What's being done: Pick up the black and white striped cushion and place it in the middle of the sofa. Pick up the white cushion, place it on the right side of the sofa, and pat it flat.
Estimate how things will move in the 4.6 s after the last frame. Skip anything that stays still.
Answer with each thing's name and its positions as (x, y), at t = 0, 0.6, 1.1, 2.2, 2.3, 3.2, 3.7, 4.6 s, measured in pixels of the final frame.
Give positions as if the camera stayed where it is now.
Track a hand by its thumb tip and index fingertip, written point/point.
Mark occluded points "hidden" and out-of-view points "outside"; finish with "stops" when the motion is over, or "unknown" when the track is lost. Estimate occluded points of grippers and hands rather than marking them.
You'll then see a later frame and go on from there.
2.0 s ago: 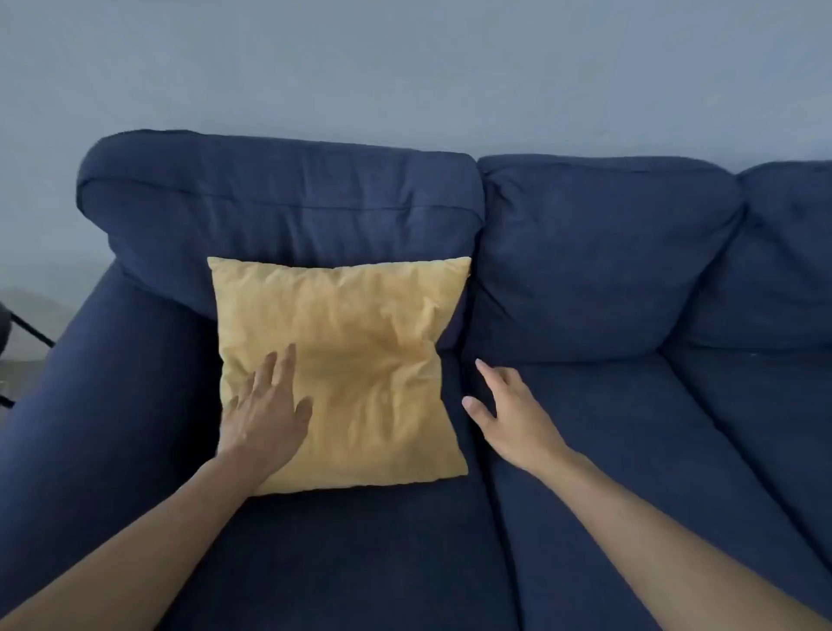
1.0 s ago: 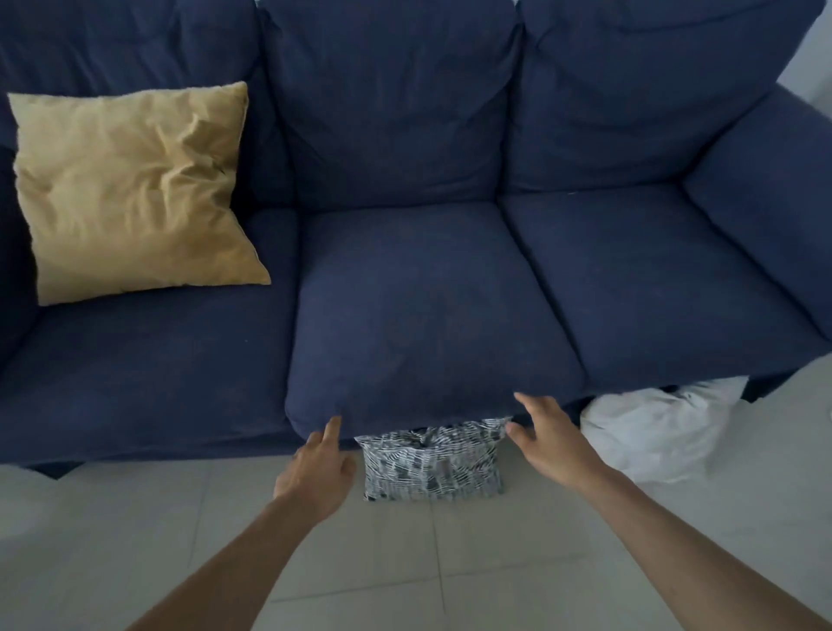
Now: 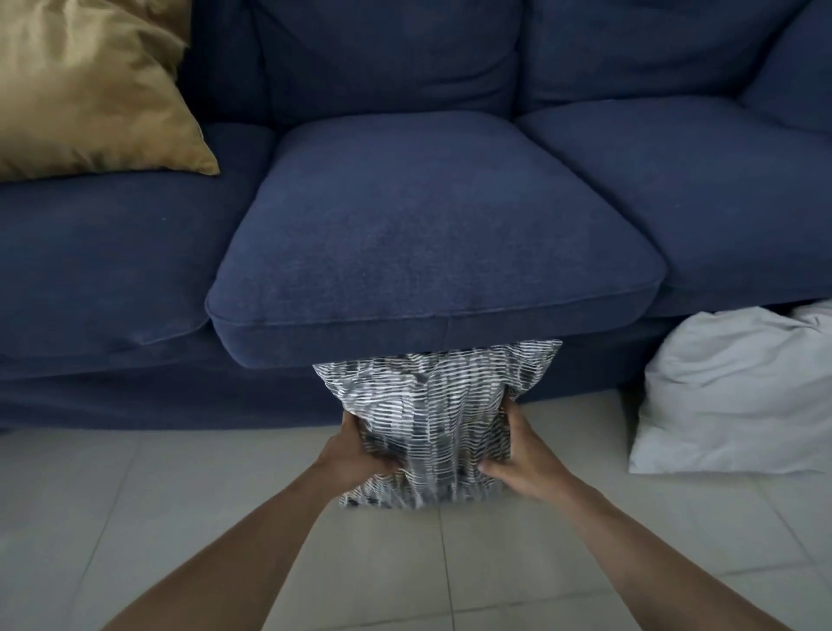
black and white striped cushion: (432, 424) (426, 496) (439, 468) outside outside (387, 64) stops
left hand: (408, 474)/(367, 406) (358, 537)/(357, 469) (320, 535)/(302, 382) outside outside (314, 22)/outside (465, 26)/outside (794, 333)/(744, 296)
right hand: (476, 467)/(493, 395) (510, 521)/(495, 446) (576, 518)/(550, 420) outside outside (463, 9)/outside outside outside

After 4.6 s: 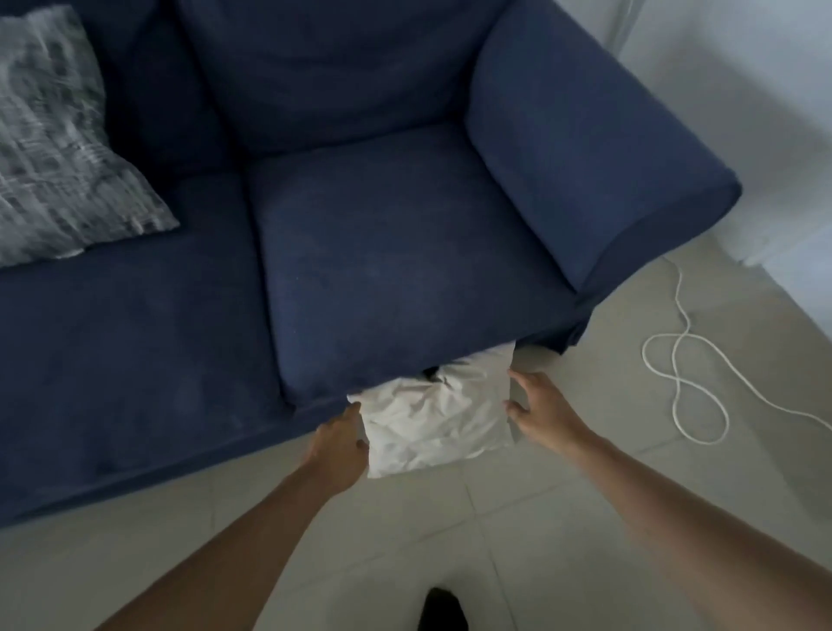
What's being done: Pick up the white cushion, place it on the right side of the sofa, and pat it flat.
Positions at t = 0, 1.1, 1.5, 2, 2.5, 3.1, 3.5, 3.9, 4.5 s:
white cushion: (437, 414) (432, 421) (438, 445) (455, 416) (417, 186) (350, 117) (346, 127) (347, 118) (349, 93)
left hand: (358, 443)/(354, 400) (408, 462)/(397, 443) (402, 485)/(392, 459) (398, 470)/(379, 417) (339, 218)/(313, 184) (296, 131)/(277, 121) (294, 126)/(277, 120) (289, 78)/(256, 83) outside/(240, 30)
right hand: (504, 406)/(512, 375) (477, 431)/(490, 392) (495, 460)/(503, 417) (547, 439)/(557, 373) (514, 185)/(523, 111) (412, 99)/(414, 54) (405, 101)/(409, 53) (391, 71)/(427, 63) outside/(413, 6)

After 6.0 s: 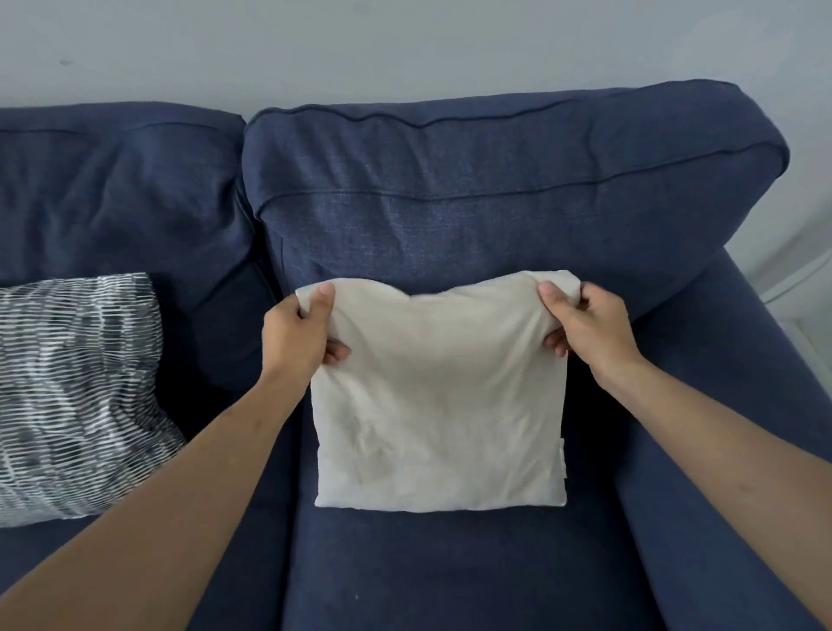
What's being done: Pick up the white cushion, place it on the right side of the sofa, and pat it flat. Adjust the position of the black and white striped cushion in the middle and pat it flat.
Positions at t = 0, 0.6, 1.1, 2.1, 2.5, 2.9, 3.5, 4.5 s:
left hand: (327, 282)/(329, 307) (428, 326)/(419, 281) (378, 347)/(343, 308) (367, 430)/(332, 406) (424, 447)/(366, 407) (335, 458)/(293, 424) (96, 362)/(61, 309) outside
right hand: (544, 282)/(549, 304) (460, 334)/(469, 284) (494, 343)/(529, 299) (482, 438)/(517, 402) (440, 454)/(460, 408) (547, 431)/(566, 402) (290, 328)/(314, 278) (107, 312)/(143, 316)

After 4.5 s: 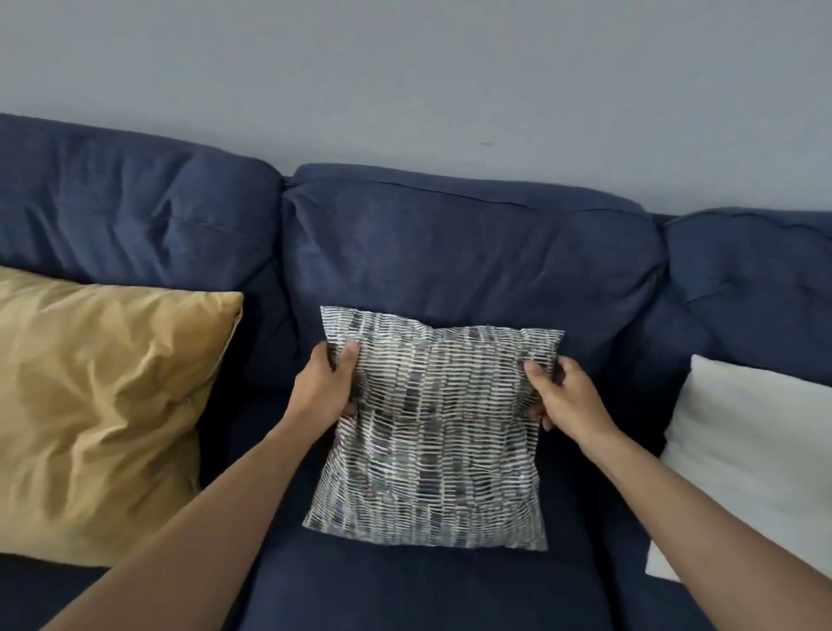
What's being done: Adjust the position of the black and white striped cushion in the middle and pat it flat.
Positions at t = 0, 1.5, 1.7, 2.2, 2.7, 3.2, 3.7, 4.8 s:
left hand: (353, 338)/(342, 358) (385, 478)/(365, 453) (368, 466)/(353, 454) (399, 435)/(374, 357) (377, 470)/(324, 384) (355, 452)/(318, 404) (420, 366)/(398, 322) (373, 423)/(337, 389)
right hand: (525, 362)/(535, 368) (489, 483)/(502, 477) (505, 478)/(514, 475) (492, 431)/(519, 369) (507, 484)/(527, 417) (527, 470)/(554, 422) (456, 378)/(475, 334) (476, 447)/(513, 411)

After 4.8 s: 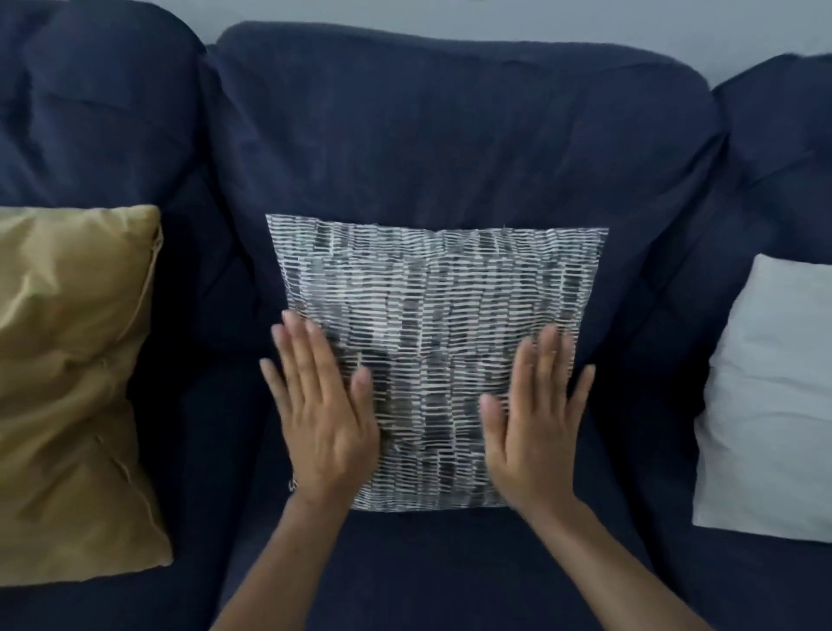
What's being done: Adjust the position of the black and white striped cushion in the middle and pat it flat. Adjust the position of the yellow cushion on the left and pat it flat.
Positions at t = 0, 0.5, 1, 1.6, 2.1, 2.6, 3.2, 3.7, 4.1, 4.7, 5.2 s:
yellow cushion: (47, 388) (47, 388) (47, 388) (47, 388) (47, 388) (47, 388) (47, 388) (0, 385) outside outside outside
black and white striped cushion: (434, 364) (434, 364) (438, 370) (458, 367) stops
left hand: (355, 370)/(303, 329) (339, 429)/(293, 399) (335, 259)/(318, 298) (303, 287)/(277, 282) (63, 300)/outside outside outside outside outside outside outside
right hand: (492, 388)/(537, 339) (515, 433)/(557, 390) (565, 269)/(568, 283) (579, 277)/(616, 255) (313, 311)/(370, 249) outside (28, 257)/(131, 258) (101, 216)/(120, 240) outside/(63, 317) (34, 279)/(77, 320) (81, 389)/(104, 400)

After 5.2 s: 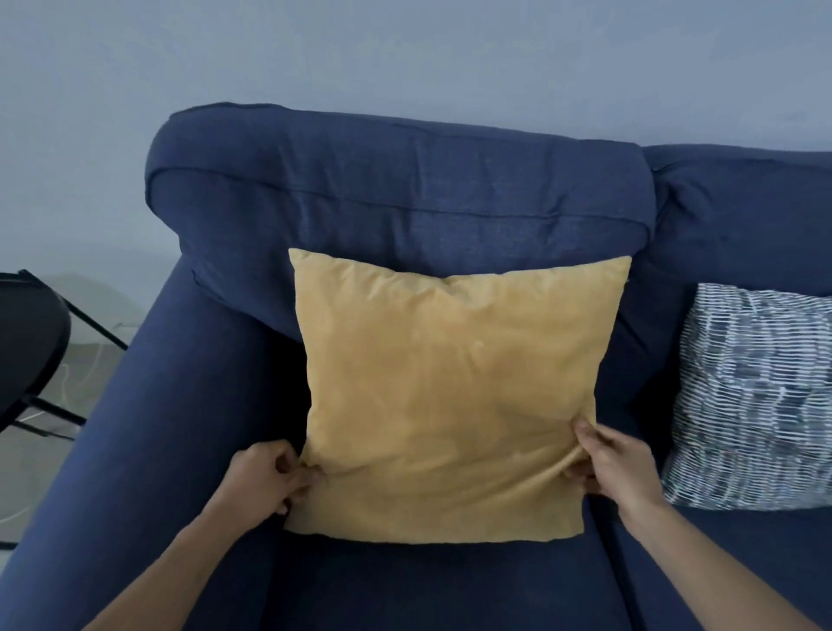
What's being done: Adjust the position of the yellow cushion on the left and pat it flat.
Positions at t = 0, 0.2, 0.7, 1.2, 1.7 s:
left hand: (317, 473)/(295, 477) (289, 367)/(274, 329) (350, 293)/(316, 259) (359, 384)/(324, 349) (429, 445)/(396, 398)
right hand: (582, 421)/(575, 428) (596, 357)/(611, 327) (543, 311)/(581, 275) (523, 406)/(564, 368) (455, 470)/(481, 421)

